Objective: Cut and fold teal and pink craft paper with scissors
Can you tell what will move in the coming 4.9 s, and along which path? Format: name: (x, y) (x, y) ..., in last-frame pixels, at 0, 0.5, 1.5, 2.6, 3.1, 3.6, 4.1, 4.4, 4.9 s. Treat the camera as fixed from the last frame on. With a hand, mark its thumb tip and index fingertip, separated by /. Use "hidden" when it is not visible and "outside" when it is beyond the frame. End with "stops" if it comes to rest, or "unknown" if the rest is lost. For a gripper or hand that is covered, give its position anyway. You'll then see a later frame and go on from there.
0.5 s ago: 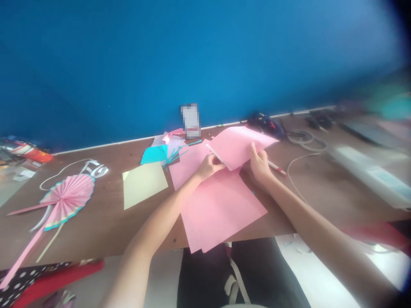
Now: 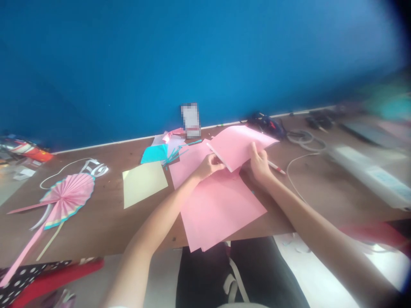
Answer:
small pink paper sheet: (239, 145) (240, 145) (242, 151) (216, 164) (207, 134) (214, 138) stops
left hand: (227, 166)/(228, 160) (224, 164)/(227, 160) (211, 154)/(210, 147) (205, 155)/(206, 145) unknown
right hand: (253, 145)/(248, 154) (249, 145)/(244, 157) (210, 154)/(206, 158) (213, 143)/(207, 143) (205, 143)/(201, 141) (214, 151)/(207, 146) (211, 155)/(202, 152) (209, 159)/(198, 154) (208, 159)/(198, 155)

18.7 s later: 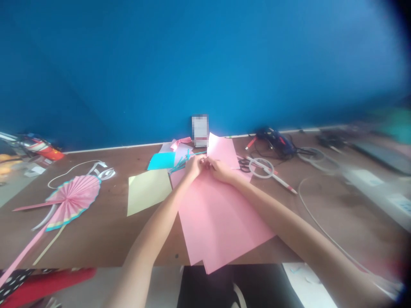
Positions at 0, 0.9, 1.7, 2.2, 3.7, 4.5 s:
left hand: (204, 162)/(206, 163) (204, 162)/(207, 163) (205, 162)/(206, 163) (202, 162)/(207, 159) (211, 163)/(213, 157) (212, 164)/(214, 162)
right hand: (213, 168)/(205, 166) (214, 168)/(207, 166) (212, 168)/(206, 164) (211, 170)/(201, 164) (214, 163)/(212, 162) (214, 161)/(212, 160)

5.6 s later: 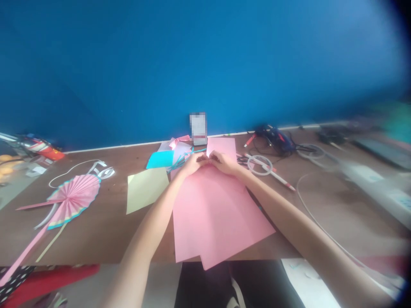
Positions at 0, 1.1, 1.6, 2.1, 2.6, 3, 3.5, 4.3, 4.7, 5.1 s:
left hand: (211, 161)/(212, 161) (211, 161)/(211, 162) (209, 160)/(210, 159) (210, 164)/(208, 162) (208, 161)/(205, 156) (207, 160)/(205, 154) (204, 158)/(205, 152) stops
right hand: (212, 161)/(211, 160) (214, 164)/(214, 163) (213, 162)/(211, 163) (214, 164)/(211, 161) (236, 149)/(235, 144) (234, 154)/(235, 149) (232, 172)/(229, 171) (224, 163)/(222, 160) (217, 165)/(203, 148) (215, 167)/(202, 148)

